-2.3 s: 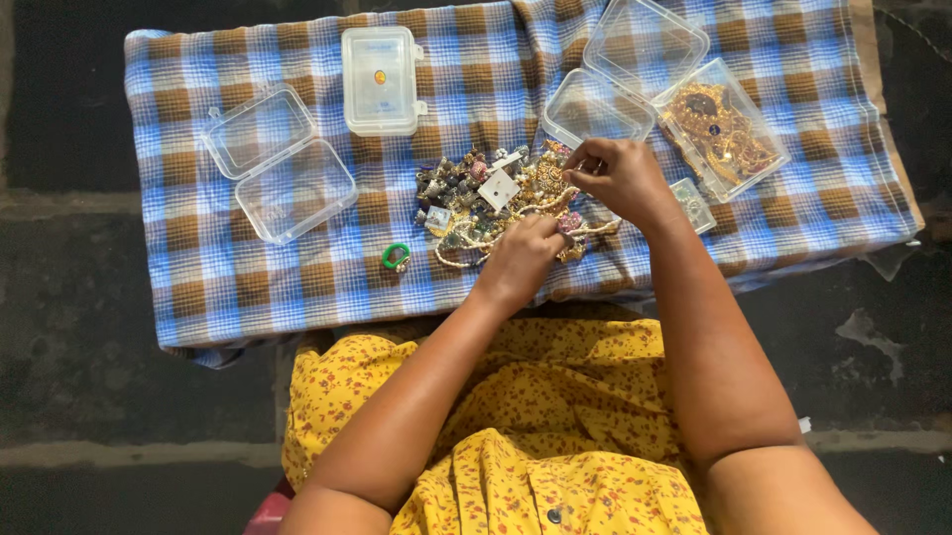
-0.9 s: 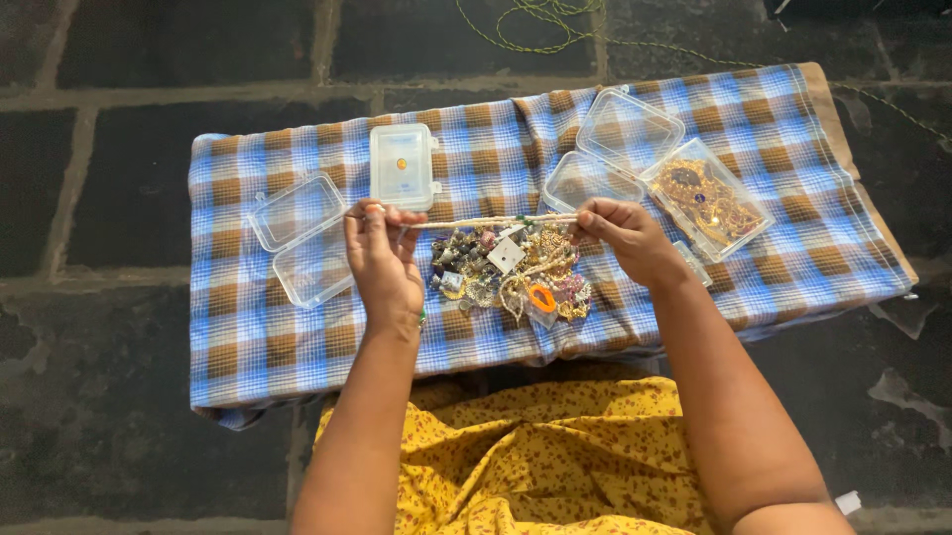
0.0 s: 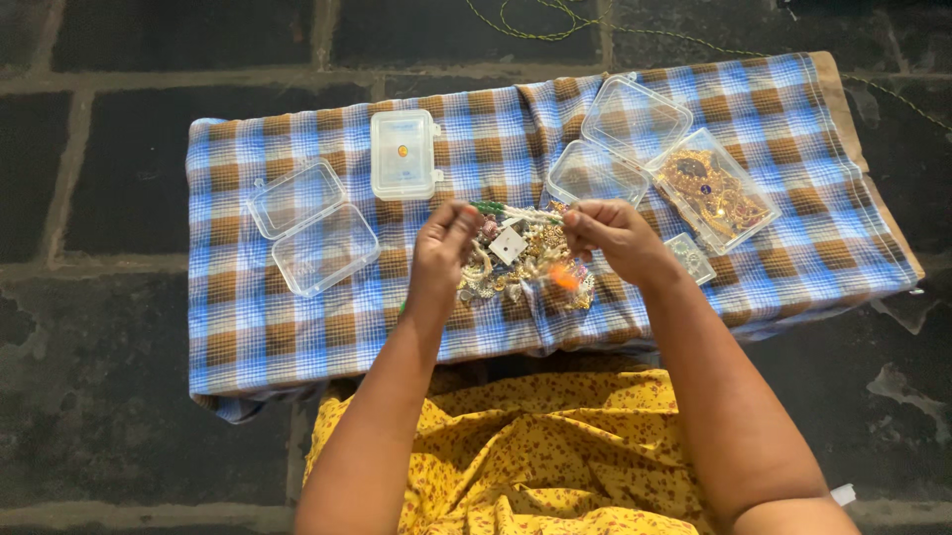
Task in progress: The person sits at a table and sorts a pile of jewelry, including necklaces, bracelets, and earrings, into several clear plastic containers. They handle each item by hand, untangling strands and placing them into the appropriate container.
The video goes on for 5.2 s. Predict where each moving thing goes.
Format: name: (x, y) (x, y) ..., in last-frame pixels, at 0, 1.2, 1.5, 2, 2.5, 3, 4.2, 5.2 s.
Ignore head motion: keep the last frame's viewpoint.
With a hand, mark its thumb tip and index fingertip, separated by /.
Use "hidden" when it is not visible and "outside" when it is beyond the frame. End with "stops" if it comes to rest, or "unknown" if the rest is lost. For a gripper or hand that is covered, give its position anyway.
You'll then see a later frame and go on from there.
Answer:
white pearl necklace with green beads: (506, 213) (537, 227) (526, 219) (521, 216) (535, 227) (501, 208) (510, 225) (518, 220)
gold and silver bead necklace: hidden hidden hidden hidden (602, 191) hidden (593, 238) (593, 238)
orange ring in clear packet: (562, 276) (601, 278) (612, 279) stops
left hand: (470, 210)/(481, 227) (542, 258)/(536, 254) (523, 245)/(523, 243) (517, 240)/(518, 237) (513, 242)/(510, 242) (492, 222)/(491, 221) (417, 203)/(427, 190) (361, 191)/(367, 185)
right hand: (571, 215)/(574, 242) (557, 199)/(535, 209) (541, 260)/(544, 225) (537, 243)/(538, 218) (646, 189)/(641, 179) (568, 227)/(578, 232) (631, 174)/(598, 150) (699, 157)/(670, 139)

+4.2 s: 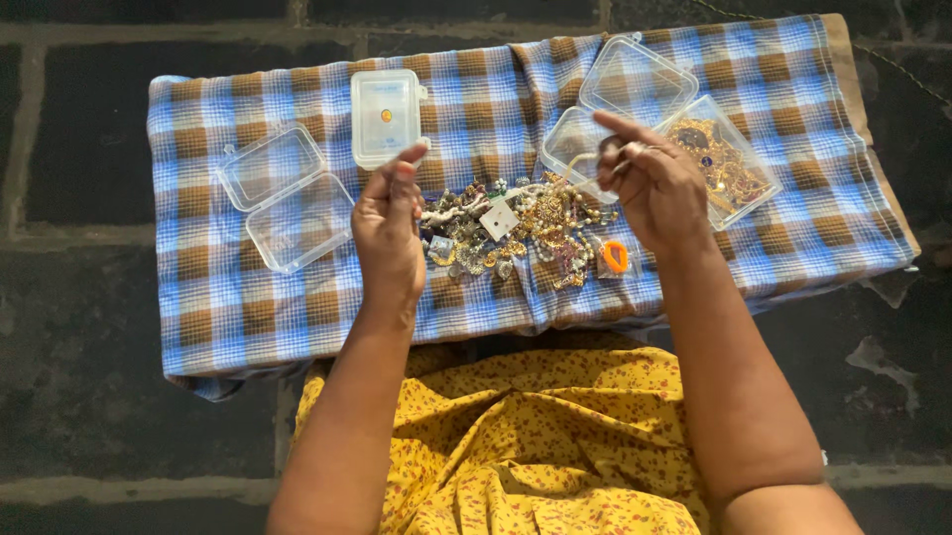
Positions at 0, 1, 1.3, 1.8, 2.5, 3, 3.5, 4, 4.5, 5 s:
white pearl necklace with green beads: (506, 196) (513, 191) (529, 198) (556, 187) (538, 247) (534, 231) (531, 231) (530, 232) (531, 232) (525, 225)
left hand: (407, 170)/(417, 156) (345, 156)/(352, 149) (433, 183)/(433, 178) (472, 211)/(466, 202) (491, 209)/(505, 206) (518, 220)/(513, 207) (521, 223)/(519, 215) (523, 224)/(524, 213) (527, 225)/(526, 216) (516, 219)/(512, 207)
right hand: (635, 144)/(601, 116) (706, 127)/(676, 107) (676, 122)/(653, 108) (670, 121)/(655, 107) (599, 157)/(593, 152) (548, 207)/(549, 194) (540, 217)/(539, 207) (541, 221)/(540, 206) (541, 224)/(540, 207) (531, 210)/(525, 211)

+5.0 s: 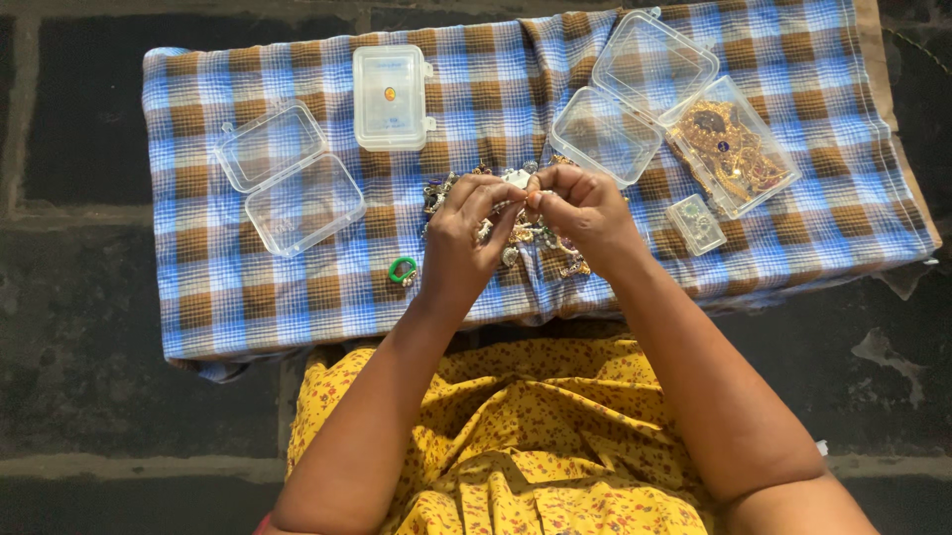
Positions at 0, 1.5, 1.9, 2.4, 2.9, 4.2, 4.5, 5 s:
white pearl necklace with green beads: (530, 213) (533, 216) (517, 202) (491, 207) (496, 188) (585, 137) stops
gold and silver bead necklace: (597, 195) (597, 195) (597, 195) (597, 195) (597, 195) (597, 195) (597, 195) (576, 201)
left hand: (520, 206)/(516, 193) (523, 205)/(523, 197) (476, 175)/(480, 172) (449, 167)/(460, 162) (415, 166)/(415, 157) (493, 188)/(493, 168) stops
right hand: (535, 196)/(530, 197) (531, 196)/(534, 194) (526, 254)/(508, 231) (508, 238)/(505, 247) (569, 191)/(579, 210) (599, 140)/(599, 127) (597, 141)/(587, 126) (568, 216)/(586, 205)

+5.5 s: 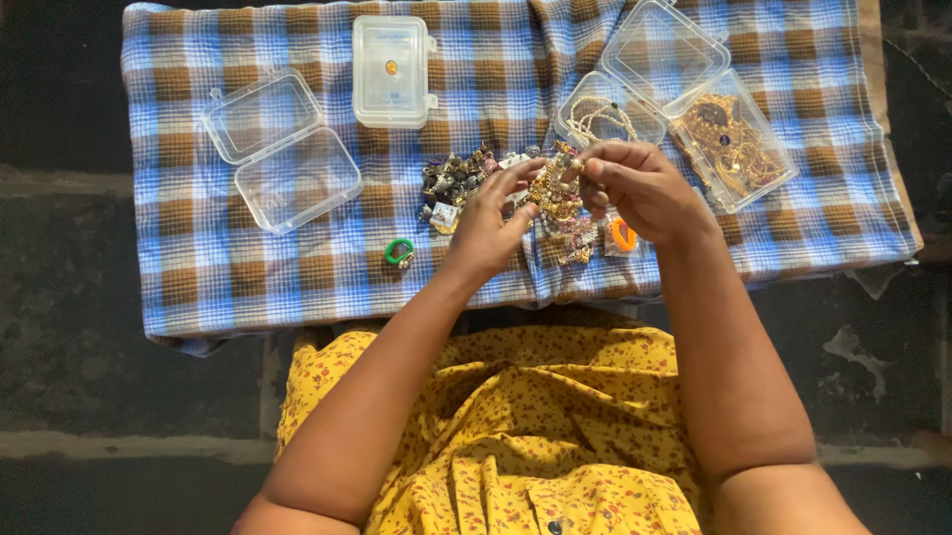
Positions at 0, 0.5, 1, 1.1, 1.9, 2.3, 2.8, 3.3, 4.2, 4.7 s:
gold and silver bead necklace: (568, 168) (561, 143) (531, 143) (534, 152) (470, 167) (484, 183) (503, 185) (558, 422) outside (516, 462)
left hand: (536, 205)/(543, 160) (511, 172)/(518, 175) (455, 136)/(462, 146) (463, 139)/(472, 149) (409, 115)/(424, 119) (406, 148)/(402, 138) (453, 192)/(453, 187) (580, 437)/(601, 411) outside outside/(380, 520)
right hand: (599, 162)/(582, 168) (653, 142)/(619, 129) (634, 144)/(620, 133) (617, 146)/(602, 135) (530, 198)/(528, 214) (564, 190)/(557, 202) (559, 175)/(552, 199) (608, 413)/(583, 416) outside (600, 476)/(586, 459)

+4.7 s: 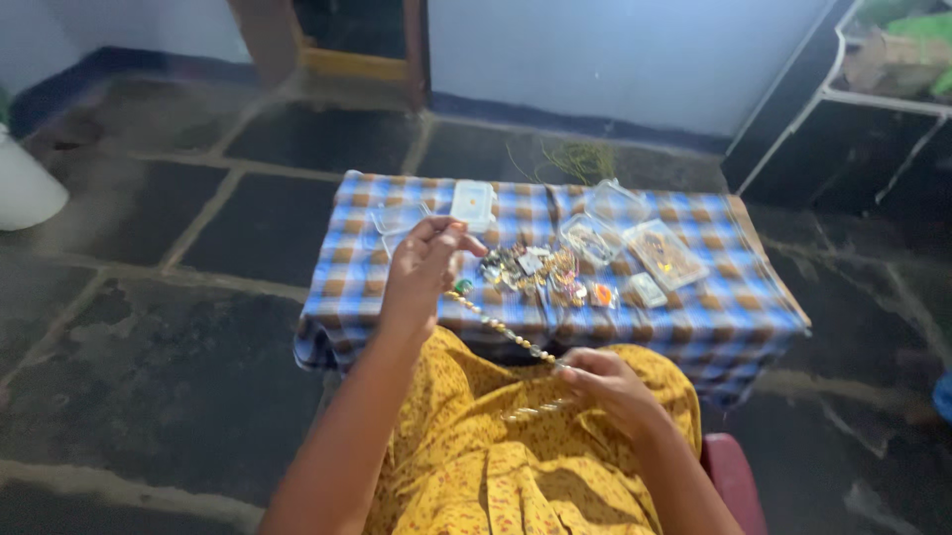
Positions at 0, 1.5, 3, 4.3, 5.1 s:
gold and silver bead necklace: (513, 336) (535, 398) (548, 349) (543, 362) (558, 348)
left hand: (456, 229)/(462, 227) (532, 330)/(539, 324) (554, 342)/(553, 340) (552, 337)/(556, 327) (552, 337)/(553, 327)
right hand: (567, 373)/(561, 379) (605, 355)/(590, 345) (574, 339)/(574, 326) (583, 327)/(580, 320) (576, 333)/(575, 321)

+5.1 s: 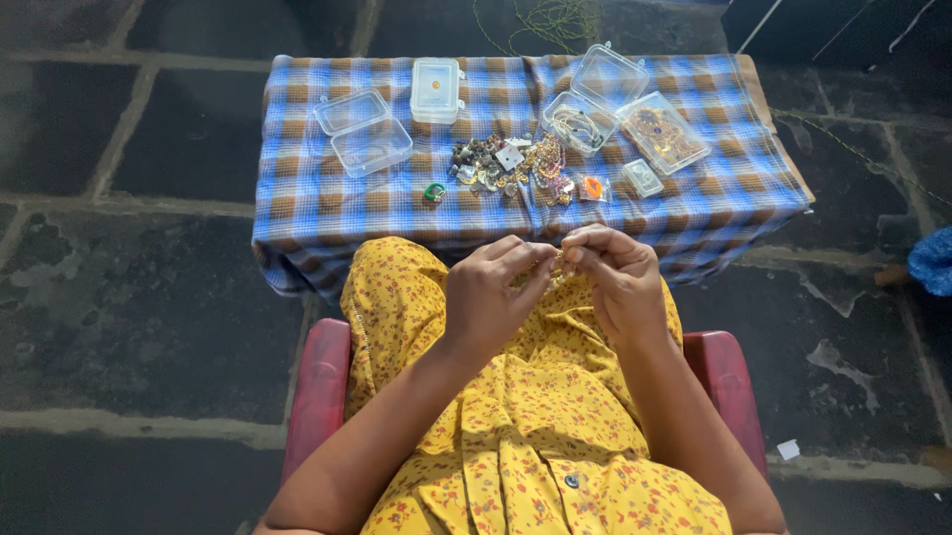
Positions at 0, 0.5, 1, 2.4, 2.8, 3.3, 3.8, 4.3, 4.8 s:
gold and silver bead necklace: (556, 273) (558, 273) (548, 293) (543, 234) (527, 218) (551, 206) (589, 112) (571, 126) (571, 126)
left hand: (551, 262)/(551, 250) (554, 261)/(550, 252) (550, 257)/(550, 256) (559, 138)/(563, 137) (506, 136)/(510, 137) (564, 212)/(563, 203) (540, 176)/(533, 153) (532, 167)/(521, 139) (529, 165)/(520, 140)
right hand: (575, 254)/(574, 242) (568, 256)/(570, 243) (565, 256)/(562, 240) (572, 249)/(543, 256) (554, 252)/(542, 247) (554, 188)/(538, 192) (594, 115)/(587, 104) (590, 146)/(576, 145) (579, 139)/(575, 140)

